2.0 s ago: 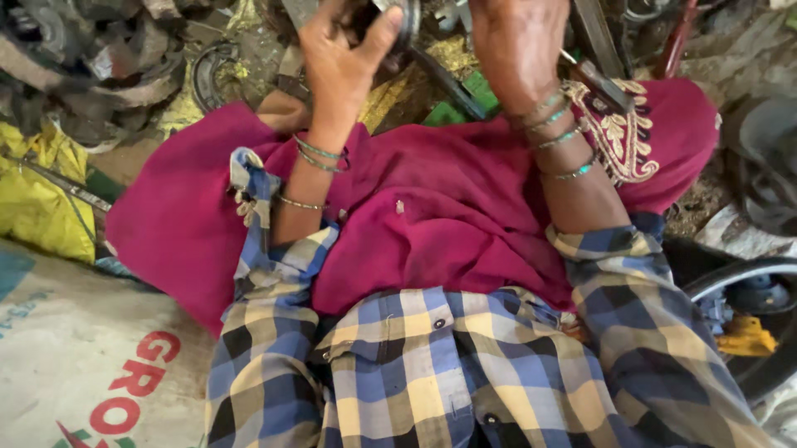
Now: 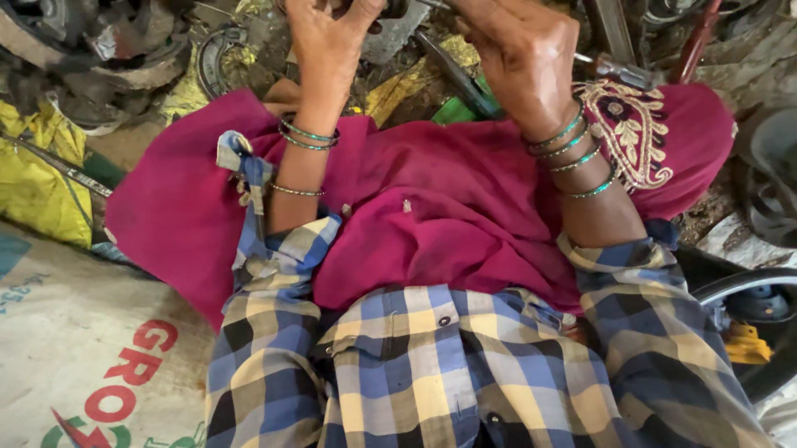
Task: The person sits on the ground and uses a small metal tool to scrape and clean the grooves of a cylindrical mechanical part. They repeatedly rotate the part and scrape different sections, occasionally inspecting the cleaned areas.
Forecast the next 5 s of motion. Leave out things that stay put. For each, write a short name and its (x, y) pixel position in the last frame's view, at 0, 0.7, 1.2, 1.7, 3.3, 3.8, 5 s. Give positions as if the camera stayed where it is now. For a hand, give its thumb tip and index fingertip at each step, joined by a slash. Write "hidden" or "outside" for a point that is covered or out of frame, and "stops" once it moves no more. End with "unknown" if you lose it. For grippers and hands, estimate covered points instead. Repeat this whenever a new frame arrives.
dark grooved metal piston: (371, 6) (376, 7) (371, 3) (372, 0) outside outside (407, 0)
long screwdriver with dark handle: (548, 45) (542, 57) (534, 56) (556, 44) (554, 43) (539, 52) hidden
left hand: outside outside/(366, 3) outside outside outside outside (417, 20)/outside
right hand: (469, 23)/(456, 0) (472, 28)/outside (477, 31)/(457, 6) (481, 9)/(481, 9) (484, 1)/(482, 12) (458, 15)/outside unknown

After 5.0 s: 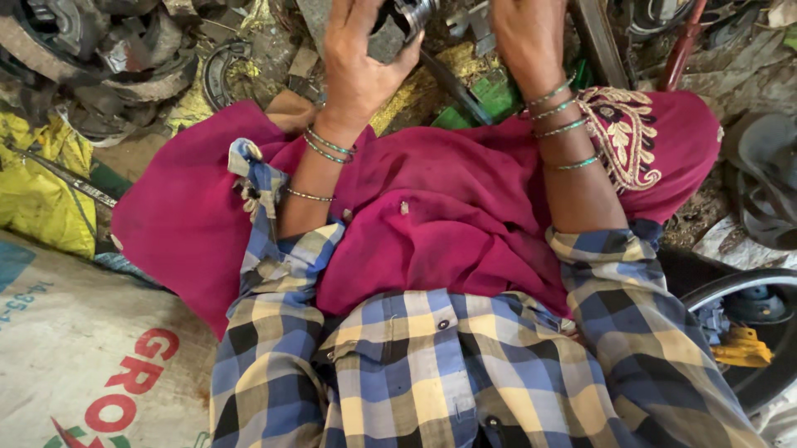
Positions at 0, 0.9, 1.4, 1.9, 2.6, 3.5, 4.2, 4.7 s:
dark grooved metal piston: (403, 15) (416, 23) (464, 0) hidden hidden hidden hidden hidden
grooved metal piston with shiny rings: hidden hidden hidden hidden outside (450, 94) (439, 125) (439, 132)
left hand: (413, 33)/outside (426, 42)/outside (416, 20)/outside (402, 40)/(402, 1) (379, 38)/outside (472, 113)/(435, 40) (442, 157)/(438, 109) (432, 153)/(427, 114)

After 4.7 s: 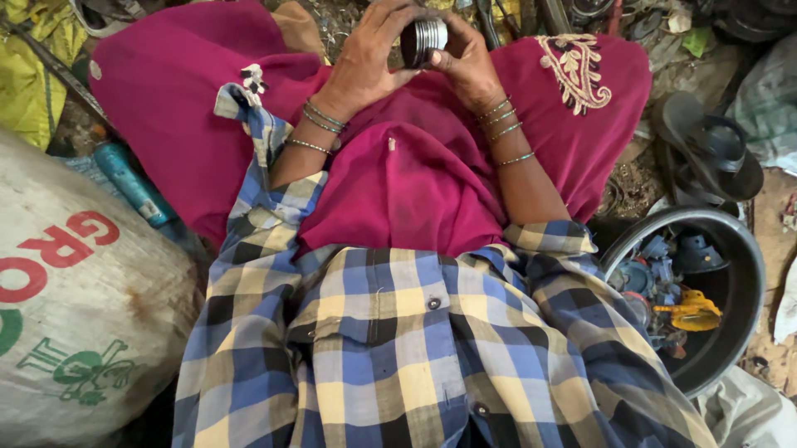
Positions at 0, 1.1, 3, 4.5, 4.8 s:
grooved metal piston with shiny rings: (425, 41) (422, 46) outside outside outside
long screwdriver with dark handle: (508, 21) hidden hidden (481, 9) (492, 18)
left hand: (416, 73)/(417, 10) (427, 79)/(417, 10) (400, 8)/outside (409, 22)/outside (407, 10)/outside
right hand: (429, 54)/(422, 7) (437, 24)/(416, 22) outside (482, 13)/outside (496, 27)/(488, 1)

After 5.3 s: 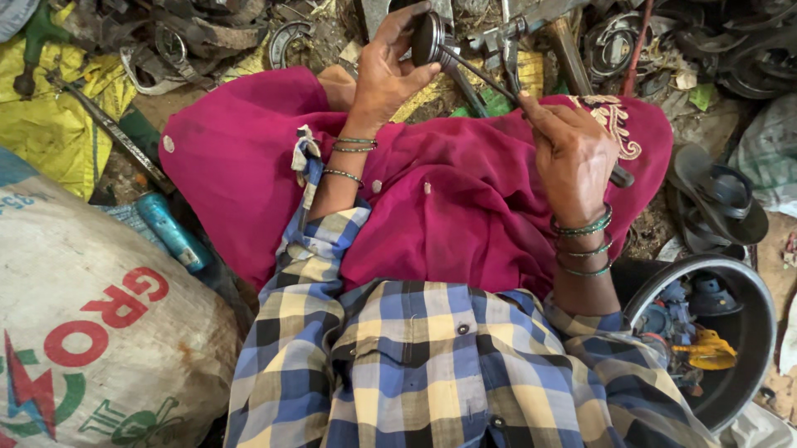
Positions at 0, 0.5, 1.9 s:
grooved metal piston with shiny rings: (432, 41) (439, 50) (455, 61)
long screwdriver with dark handle: (536, 115) (540, 112) (481, 72)
left hand: (438, 69)/(423, 6) (439, 74)/(431, 16) (454, 83)/(444, 25)
right hand: (534, 119)/(523, 95) (540, 117)/(528, 96) (490, 58)/(472, 64)

